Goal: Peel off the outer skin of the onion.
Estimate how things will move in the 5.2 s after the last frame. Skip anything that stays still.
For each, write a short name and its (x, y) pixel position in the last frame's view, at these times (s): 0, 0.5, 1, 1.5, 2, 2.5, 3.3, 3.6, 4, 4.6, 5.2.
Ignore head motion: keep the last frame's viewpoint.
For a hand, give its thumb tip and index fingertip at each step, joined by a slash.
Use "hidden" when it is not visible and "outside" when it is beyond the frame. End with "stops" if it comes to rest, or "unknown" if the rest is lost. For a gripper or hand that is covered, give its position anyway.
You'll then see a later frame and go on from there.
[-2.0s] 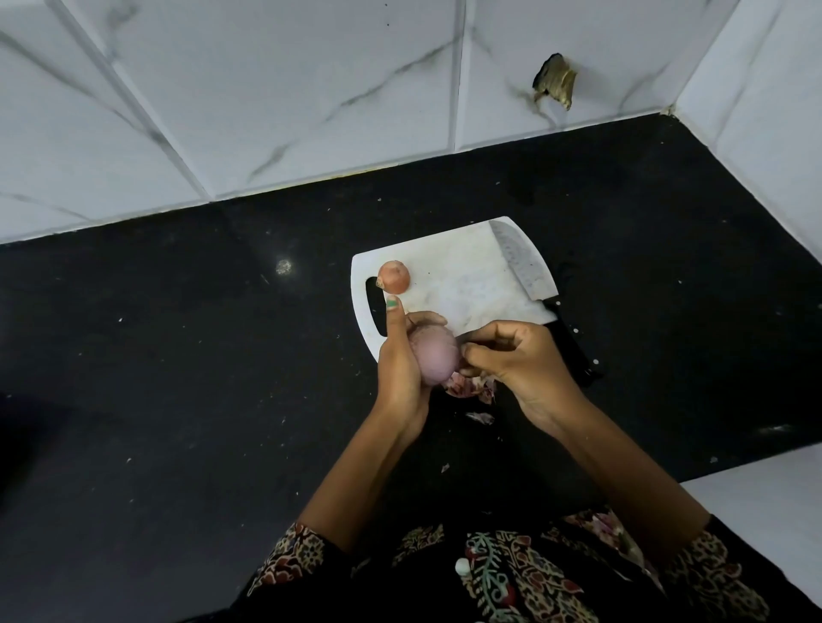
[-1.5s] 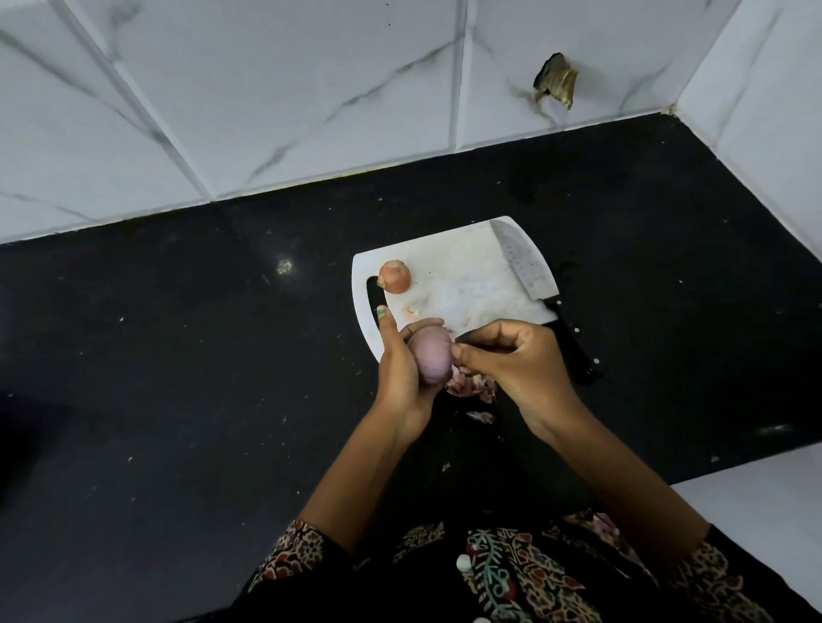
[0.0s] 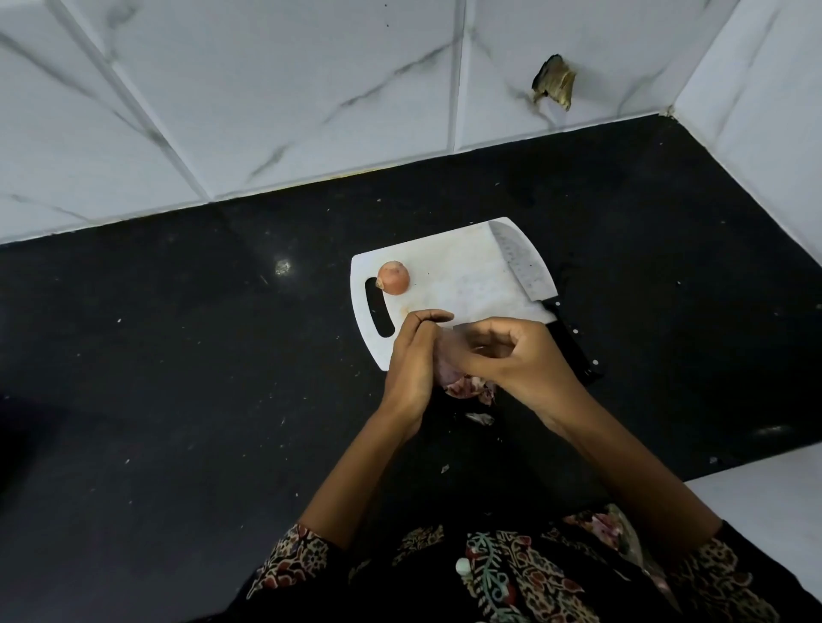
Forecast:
large red onion: (450, 356) (440, 354) (441, 356) (436, 352) (435, 348) (433, 351) (445, 353) (441, 348) (441, 348) (437, 343) (432, 346)
left hand: (435, 326)/(457, 315) (427, 322)/(447, 315) (425, 320)/(442, 316) (421, 320)/(440, 319) (413, 315)/(429, 310) (398, 315)/(441, 321) (418, 305)/(442, 313) (407, 304)/(447, 321) (408, 306)/(444, 318) (409, 309)/(443, 320) (406, 315)/(439, 322)
right hand: (449, 357)/(449, 333) (467, 349)/(461, 342) (448, 362)/(455, 336) (463, 341)/(463, 347) (458, 345)/(461, 351) (491, 351)/(494, 348) (458, 354)/(454, 334) (480, 339)/(463, 329) (469, 326)/(475, 333) (437, 355)/(443, 327) (450, 338)/(452, 330)

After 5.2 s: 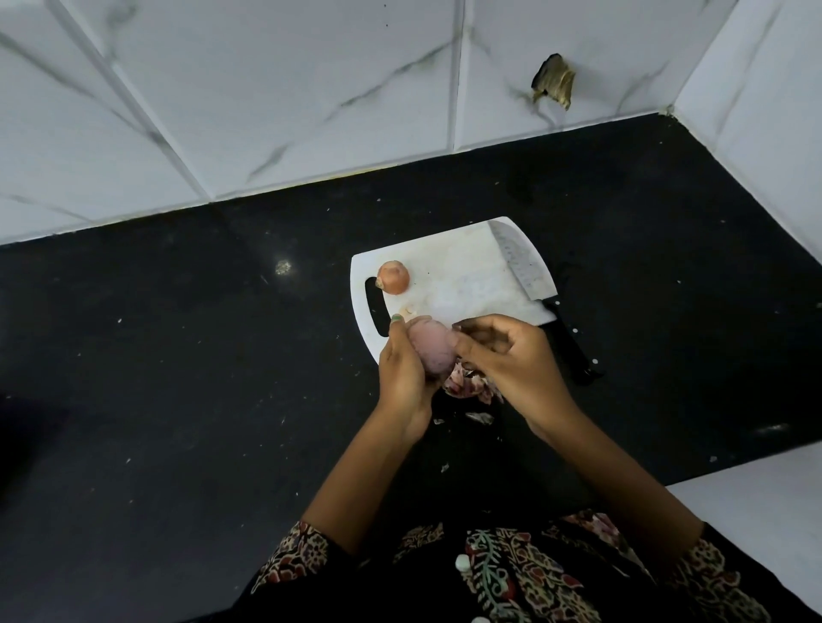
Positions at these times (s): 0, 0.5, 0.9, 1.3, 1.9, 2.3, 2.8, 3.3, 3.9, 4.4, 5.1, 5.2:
left hand: (405, 314)/(439, 321) (406, 310)/(441, 322) (406, 308)/(453, 317) (403, 309)/(447, 316) (397, 305)/(438, 317) (402, 305)/(442, 320) (411, 308)/(453, 321) (412, 310)/(457, 322) (409, 309)/(441, 313) (415, 308)/(443, 318) (415, 302)/(442, 320) (415, 301)/(442, 319)
right hand: (449, 338)/(451, 330) (484, 334)/(488, 360) (433, 348)/(444, 328) (446, 352)/(443, 334) (445, 339)/(451, 342) (483, 339)/(482, 338) (442, 357)/(449, 328) (470, 340)/(459, 334) (459, 336)/(459, 335) (499, 336)/(481, 337) (447, 349)/(450, 337) (445, 352)/(449, 339)

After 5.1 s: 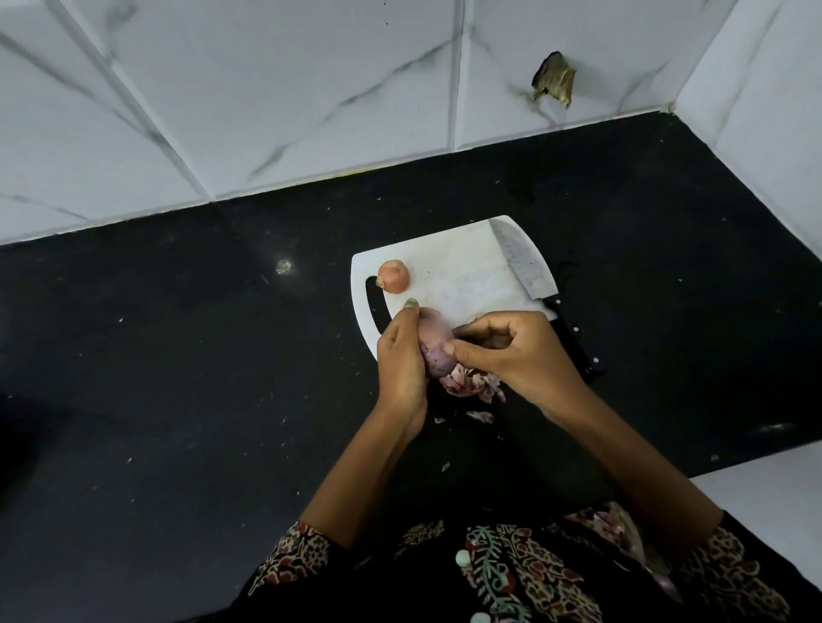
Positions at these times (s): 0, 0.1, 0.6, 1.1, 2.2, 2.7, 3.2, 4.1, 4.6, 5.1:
right hand: (447, 348)/(450, 336) (446, 351)/(450, 338) (446, 338)/(447, 331) (460, 327)/(456, 328) (483, 329)/(480, 325) (446, 344)/(449, 330) (444, 333)/(451, 326) (450, 323)/(450, 342) (482, 326)/(470, 337) (441, 336)/(448, 327)

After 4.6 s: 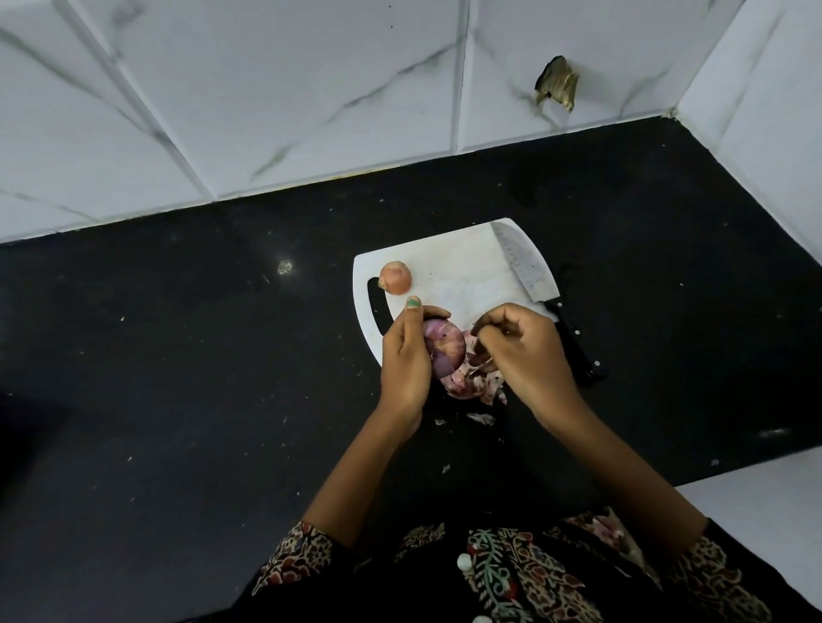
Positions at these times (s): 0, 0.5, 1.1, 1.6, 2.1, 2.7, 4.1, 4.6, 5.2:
large red onion: (443, 347) (445, 345) (436, 344) (434, 345) (431, 346) (416, 344) (428, 344) stops
left hand: (413, 300)/(451, 316) (420, 300)/(452, 317) (412, 302)/(440, 316) (407, 301)/(429, 321) (406, 304)/(433, 315) (393, 309)/(429, 318) (387, 296)/(429, 303) stops
right hand: (484, 328)/(472, 339) (443, 338)/(450, 329) (437, 338)/(450, 334) (468, 329)/(459, 339) (455, 330)/(455, 336) (484, 325)/(483, 338) (439, 342)/(446, 332) (462, 317)/(456, 334) (443, 335)/(445, 329)

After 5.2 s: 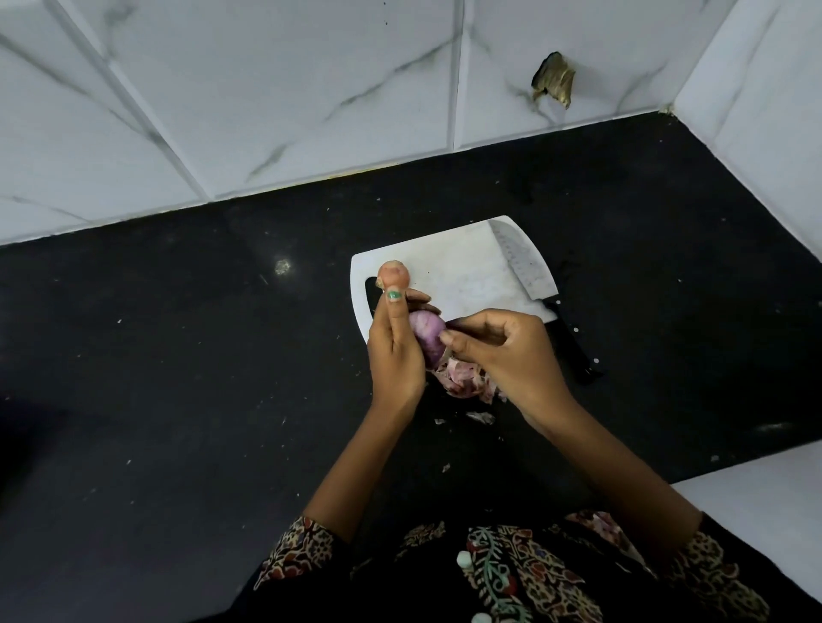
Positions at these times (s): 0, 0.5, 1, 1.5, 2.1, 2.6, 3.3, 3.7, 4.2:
large red onion: (426, 339) (435, 344) (422, 341) (431, 334) (439, 334) (451, 346) (457, 340) (452, 338) (441, 337)
left hand: (390, 295)/(427, 301) (396, 294)/(432, 305) (383, 294)/(430, 305) (420, 311)/(447, 312) (433, 293)/(462, 328) (438, 317)/(463, 340) (453, 327)/(465, 326) (456, 324)/(466, 325) (450, 324)/(453, 303)
right hand: (442, 335)/(444, 328) (460, 323)/(454, 329) (497, 330)/(482, 324) (480, 324)/(474, 306) (492, 298)/(484, 328) (458, 315)/(454, 313) (462, 318)/(455, 313) (469, 310)/(459, 318) (460, 329)/(454, 319)

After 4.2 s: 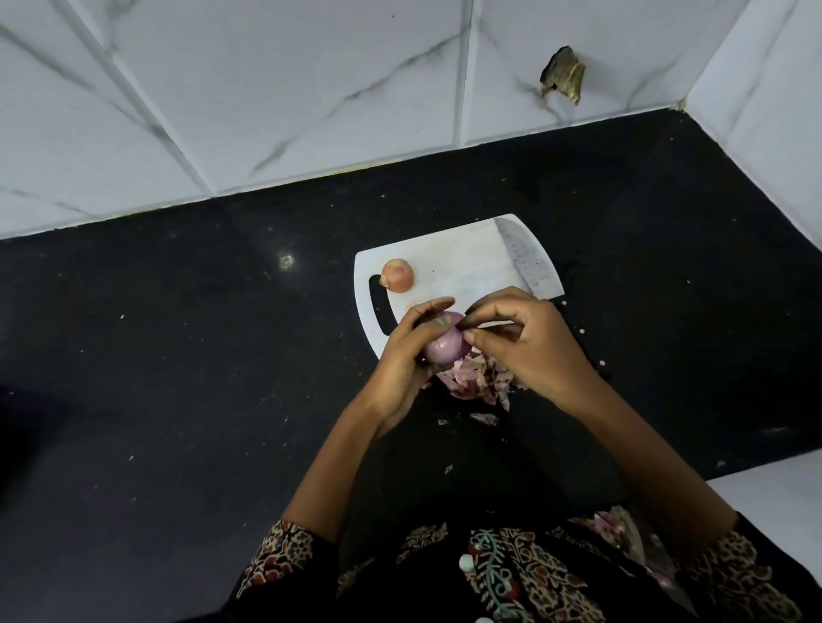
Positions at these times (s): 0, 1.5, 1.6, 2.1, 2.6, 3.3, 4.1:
large red onion: (446, 338) (439, 335) (436, 336) (452, 339) (463, 341) (443, 343) (449, 346)
left hand: (455, 325)/(458, 303) (457, 361)/(451, 304) (455, 360)/(445, 305) (449, 348)/(456, 316) (470, 354)/(471, 318) (457, 367)/(451, 309) (461, 375)/(459, 312)
right hand: (465, 331)/(459, 321) (459, 330)/(456, 322) (463, 332)/(464, 326) (483, 330)/(483, 328) (491, 319)/(488, 318) (490, 324)/(477, 316) (463, 337)/(462, 327)

